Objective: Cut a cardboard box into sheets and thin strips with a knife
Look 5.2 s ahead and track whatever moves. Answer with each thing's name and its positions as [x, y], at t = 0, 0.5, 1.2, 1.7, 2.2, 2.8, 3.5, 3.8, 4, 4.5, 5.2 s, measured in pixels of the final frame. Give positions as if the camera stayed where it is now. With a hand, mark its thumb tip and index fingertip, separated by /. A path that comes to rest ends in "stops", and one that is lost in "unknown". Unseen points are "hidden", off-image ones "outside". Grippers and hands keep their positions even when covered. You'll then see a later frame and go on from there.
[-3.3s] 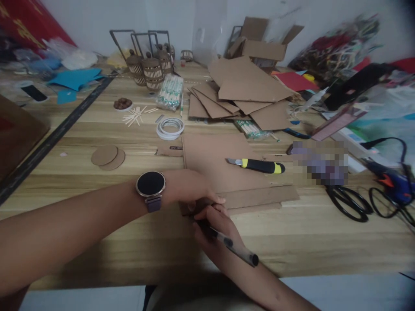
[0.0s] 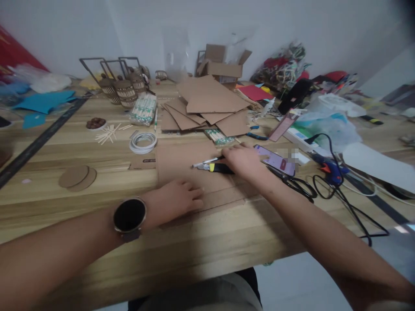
yellow and black utility knife: [219, 168] [218, 168] [235, 183] [242, 186] [239, 190] [236, 195] [230, 197] [236, 195] [236, 193] [236, 194] [243, 194]
long cardboard strip: [207, 200] [207, 200] [209, 200] [204, 176] stops
left hand: [182, 212]/[198, 210] [198, 218]/[200, 211] [198, 215]/[200, 209] [193, 188]/[195, 187] [199, 219]/[201, 204] [191, 197]/[193, 194] [203, 195]/[206, 178] stops
right hand: [223, 158]/[226, 159] [221, 172]/[215, 164] [228, 173]/[221, 171] [236, 183]/[229, 170] [235, 191]/[225, 174] [226, 197]/[224, 198] [210, 206]/[208, 203] [217, 204]/[207, 205] [217, 205]/[209, 209] [217, 203]/[211, 208] [223, 201]/[220, 206]

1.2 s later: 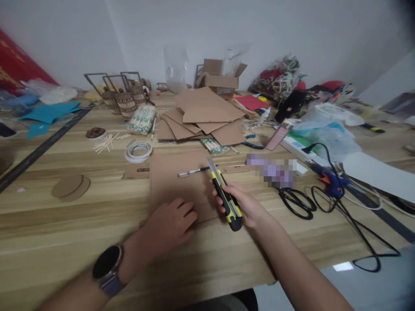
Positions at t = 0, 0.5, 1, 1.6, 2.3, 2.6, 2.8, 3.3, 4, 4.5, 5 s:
yellow and black utility knife: [225, 196] [231, 199] [228, 204] [225, 208] [221, 210] [227, 207] [227, 206] [227, 206] [234, 206] [237, 206] [248, 205]
long cardboard strip: [201, 213] [197, 187] stops
left hand: [189, 229]/[191, 222] [186, 199]/[188, 198] [190, 233]/[193, 217] [181, 210]/[185, 206] [195, 207]/[199, 189] stops
right hand: [219, 185]/[212, 182] [226, 196]/[220, 181] [225, 204]/[216, 185] [216, 211]/[215, 211] [202, 219]/[201, 215] [209, 217]/[200, 218] [209, 218]/[201, 222] [209, 216]/[203, 222] [215, 213]/[213, 219] [222, 213]/[218, 218] [233, 210]/[223, 214]

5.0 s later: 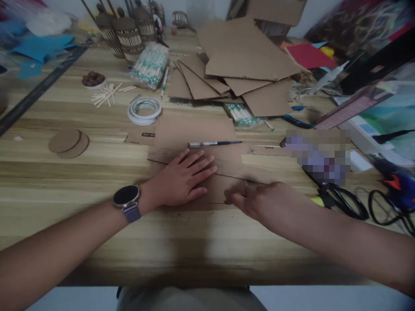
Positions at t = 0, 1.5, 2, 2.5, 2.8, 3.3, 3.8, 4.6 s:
yellow and black utility knife: [282, 201] [311, 202] [284, 204] [219, 196] [217, 197] [216, 197] [226, 195] [235, 195]
left hand: [207, 190]/[216, 169] [206, 190]/[215, 169] [202, 177]/[209, 162] [191, 174]/[194, 154] [193, 175]/[196, 155] [193, 175]/[195, 155] [193, 176]/[198, 158] [193, 178]/[198, 159]
right hand: [255, 199]/[240, 200] [284, 195]/[268, 199] [250, 200]/[255, 199] [184, 201]/[187, 193] [190, 198]/[187, 191] [192, 196]/[187, 189] [199, 195]/[187, 188] [208, 197]/[200, 198]

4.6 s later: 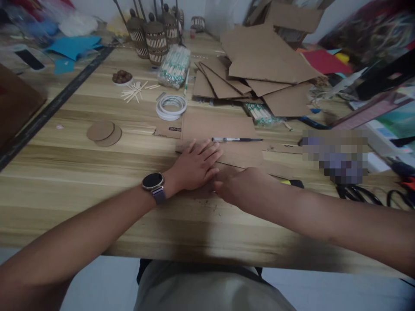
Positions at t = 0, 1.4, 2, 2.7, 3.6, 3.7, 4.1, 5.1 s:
yellow and black utility knife: [261, 187] [285, 189] [244, 184] [244, 184] [258, 184] [261, 183] [268, 181] [240, 186]
right hand: [233, 187]/[223, 189] [255, 190]/[249, 184] [215, 188]/[214, 179] [219, 186]/[214, 181] [225, 189]/[218, 190] [229, 187]/[219, 187] [240, 186]/[238, 188] [215, 186]/[210, 190]

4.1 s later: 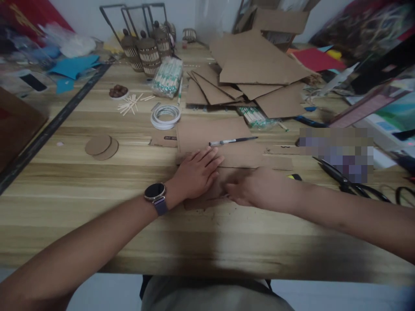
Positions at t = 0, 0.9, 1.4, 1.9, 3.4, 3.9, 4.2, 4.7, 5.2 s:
yellow and black utility knife: [266, 186] [233, 194] [238, 192] hidden [247, 190] [228, 194] [230, 195] [320, 184] [347, 214]
long cardboard strip: [235, 160] [235, 160] [235, 160] [235, 160] [235, 160] [235, 160] [235, 160] [235, 160] [217, 161]
left hand: [217, 172]/[222, 158] [217, 172]/[223, 158] [216, 171]/[223, 159] [216, 172]/[223, 159] [216, 173]/[223, 159] [217, 172]/[223, 159] [216, 172]/[223, 159] [215, 171]/[220, 158] [186, 172]/[197, 162]
right hand: [237, 192]/[236, 194] [212, 194]/[207, 198] [212, 196]/[209, 200] unknown

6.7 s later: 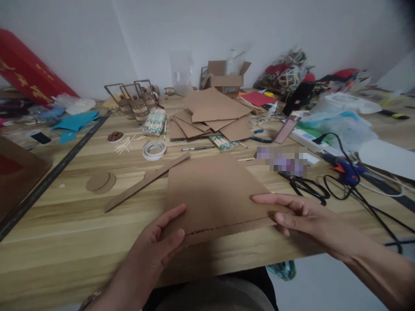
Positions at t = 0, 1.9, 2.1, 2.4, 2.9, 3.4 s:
yellow and black utility knife: hidden [280, 222] [250, 225] [215, 216] [216, 215] [236, 210]
rectangular cardboard sheet: [213, 195] [193, 185] stops
right hand: [270, 214]/[252, 200] [259, 199]/[260, 205] [232, 215]/[230, 214] [205, 219]/[203, 217] [213, 218]/[204, 222] [227, 213]/[218, 220]

